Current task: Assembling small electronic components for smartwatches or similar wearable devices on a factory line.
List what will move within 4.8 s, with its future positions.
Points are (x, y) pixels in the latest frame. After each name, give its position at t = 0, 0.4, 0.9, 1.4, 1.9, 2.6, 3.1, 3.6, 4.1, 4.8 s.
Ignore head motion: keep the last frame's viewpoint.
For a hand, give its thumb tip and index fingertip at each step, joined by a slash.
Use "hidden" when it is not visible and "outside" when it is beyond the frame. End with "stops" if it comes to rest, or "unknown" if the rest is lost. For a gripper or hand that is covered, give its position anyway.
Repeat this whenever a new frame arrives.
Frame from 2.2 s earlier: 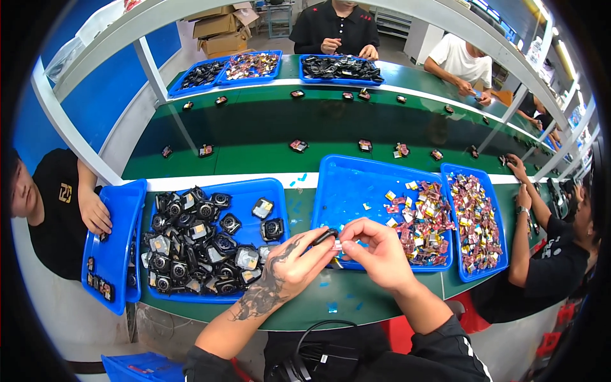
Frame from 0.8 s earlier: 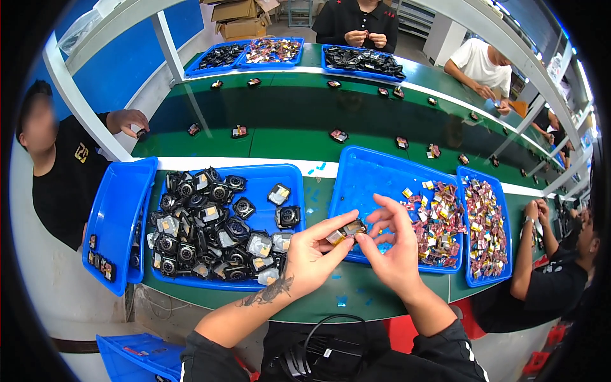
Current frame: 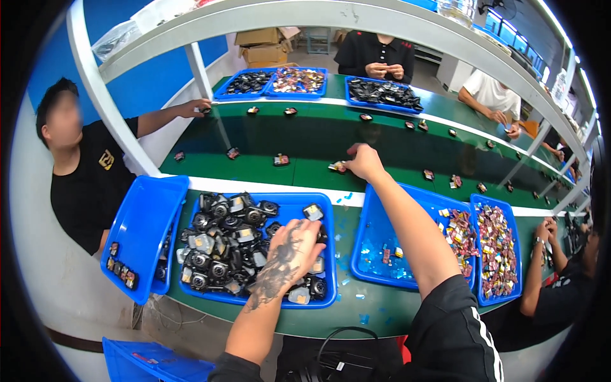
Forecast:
black watch case with circuit board: (339, 167) (352, 167) stops
black watch case: (334, 230) (344, 224) (345, 239) (364, 254) (365, 252) (355, 257) (363, 262) (371, 247) (376, 242) (379, 242)
red circuit board with battery: (389, 255) (389, 255) (385, 248) (373, 260) (380, 269) (375, 252) (380, 268) (381, 260) (371, 263) (375, 261)
left hand: (322, 245)/(317, 222) (334, 222)/(351, 217) (347, 240)/(345, 219) (363, 251)/(364, 246) (378, 272)/(379, 267) (373, 258)/(373, 254) (374, 262)/(383, 253) (367, 256)/(369, 226) (364, 251)/(369, 231) (367, 259)/(370, 236)
right hand: (345, 165)/(350, 153) (388, 237)/(393, 232) (396, 244)/(403, 242) (367, 266)/(366, 260) (381, 258)/(385, 255) (391, 254)/(394, 249) (388, 264)/(389, 257) (376, 261)/(378, 256) (380, 261)/(381, 253) (380, 252)/(381, 247)

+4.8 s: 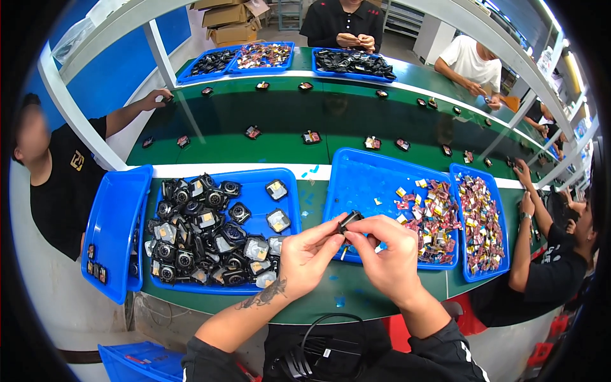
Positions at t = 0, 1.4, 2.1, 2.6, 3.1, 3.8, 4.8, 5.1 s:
black watch case: (350, 222) (355, 227) (357, 237) (348, 232) (272, 157) (293, 142) stops
red circuit board with battery: (347, 243) (356, 253) (359, 244) (346, 238) (267, 157) (290, 139) stops
black watch case: (278, 221) (278, 221) (278, 221) (278, 221) hidden hidden (316, 217) (338, 220)
red circuit board with battery: hidden hidden hidden hidden hidden hidden (405, 195) (363, 233)
left hand: (339, 240)/(342, 214) (340, 244)/(350, 226) (348, 250)/(349, 245) (349, 246)/(349, 219) (283, 241)/(275, 210) (274, 218)/(276, 210) (338, 225)/(339, 203) (359, 248)/(358, 233)
right hand: (353, 232)/(353, 226) (358, 244)/(358, 231) (363, 248)/(369, 235) (359, 242)/(372, 219) (300, 159)/(305, 141) (364, 163)/(365, 161) (414, 190)/(415, 185) (368, 225)/(369, 222)

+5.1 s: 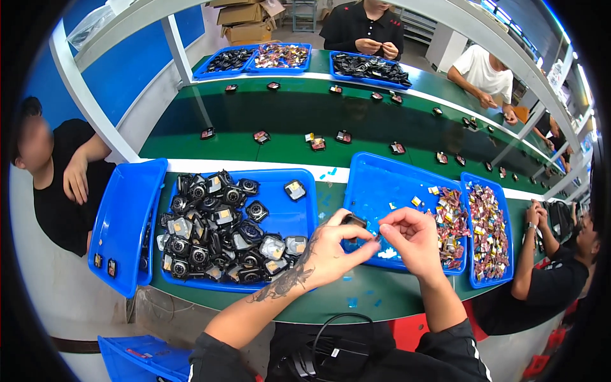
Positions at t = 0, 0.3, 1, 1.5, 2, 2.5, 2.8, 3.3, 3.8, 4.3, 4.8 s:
black watch case: (353, 223) (347, 224) (342, 227) (338, 217) (359, 220) (362, 222) (365, 227) (351, 217) (353, 229) (351, 233) (349, 228)
red circuit board with battery: (376, 236) (369, 241) (366, 238) (359, 242) (351, 243) (354, 244) (357, 248) (350, 238) (358, 246) (346, 246) (339, 232)
left hand: (372, 251)/(371, 236) (366, 249)/(365, 239) (360, 241)/(362, 238) (335, 217)/(335, 192) (352, 230)/(361, 208) (353, 235)/(362, 213) (352, 239)/(366, 218) (337, 223)/(344, 197) (349, 247)/(359, 232) (350, 253)/(358, 238) (347, 243)/(354, 220)
right hand: (382, 229)/(382, 225) (372, 237)/(376, 234) (380, 233)/(375, 224) (370, 244)/(368, 237) (364, 232)/(367, 226) (361, 234)/(365, 229) (363, 237)/(377, 236) (360, 242)/(366, 229) (369, 241)/(368, 234) (361, 246)/(369, 230) (353, 239)/(366, 218)

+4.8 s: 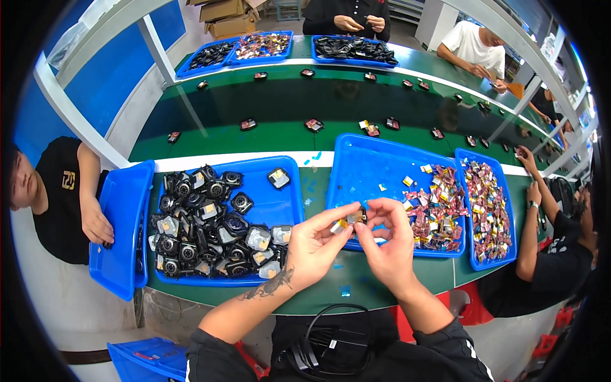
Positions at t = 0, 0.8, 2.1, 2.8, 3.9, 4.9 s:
black watch case: (356, 217) (299, 134) (381, 139) stops
red circuit board with battery: (347, 223) (294, 137) (373, 137) stops
black watch case: (279, 178) hidden (307, 206) (343, 212) (349, 223) (374, 215)
red circuit board with battery: hidden hidden (341, 232) (364, 225) (368, 223) (373, 231)
left hand: (351, 232)/(357, 206) (286, 203)/(288, 198) (307, 199)/(307, 181) (359, 231)/(359, 222) (367, 232)/(365, 228) (365, 231)/(370, 201)
right hand: (357, 226)/(370, 204) (297, 139)/(306, 123) (352, 221)/(354, 209) (370, 221)/(368, 225) (391, 203)/(389, 192) (376, 227)/(377, 223)

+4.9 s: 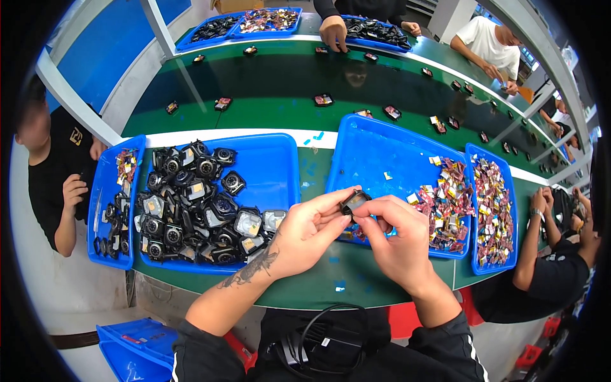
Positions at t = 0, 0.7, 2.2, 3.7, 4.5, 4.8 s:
black watch case: (355, 202) (353, 205) (347, 216) (306, 181) (346, 100) (346, 100)
red circuit board with battery: (357, 222) (354, 220) (356, 224) (301, 179) (345, 96) (345, 96)
black watch case: hidden hidden hidden hidden (290, 190) (328, 177)
left hand: (348, 220)/(358, 187) (347, 224)/(356, 192) (349, 238)/(352, 227) (329, 201)/(307, 155) (295, 192)/(296, 169) (335, 172)/(335, 160)
right hand: (361, 217)/(362, 212) (358, 216)/(358, 210) (370, 230)/(370, 222) (339, 182)/(342, 154) (403, 117)/(402, 115) (429, 200)/(432, 196)

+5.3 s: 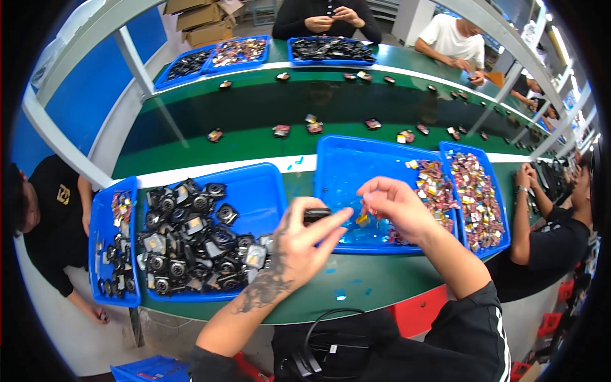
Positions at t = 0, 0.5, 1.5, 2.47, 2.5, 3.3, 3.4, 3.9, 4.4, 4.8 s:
black watch case: (317, 215) (294, 205) (307, 213) (311, 203) (314, 205) (324, 211) (328, 211) (330, 215) (318, 203) (316, 215)
red circuit board with battery: (366, 214) (332, 223) (336, 221) (334, 224) (334, 227) (329, 226) (332, 226) (331, 226) (329, 225) (334, 228)
left hand: (338, 231)/(348, 210) (325, 223)/(323, 216) (331, 231)/(330, 221) (309, 217)/(310, 184) (310, 218)/(310, 184) (324, 228)/(325, 195) (326, 229)/(327, 197) (327, 233)/(330, 203) (310, 216)/(305, 180) (327, 230)/(332, 214)
right hand: (365, 197)/(360, 195) (345, 222)/(342, 207) (339, 220)/(346, 218) (343, 217)/(340, 209) (338, 220)/(334, 211) (336, 221)/(334, 211) (338, 223)/(336, 215) (336, 227)/(342, 222) (334, 236)/(339, 225) (342, 229)/(342, 222)

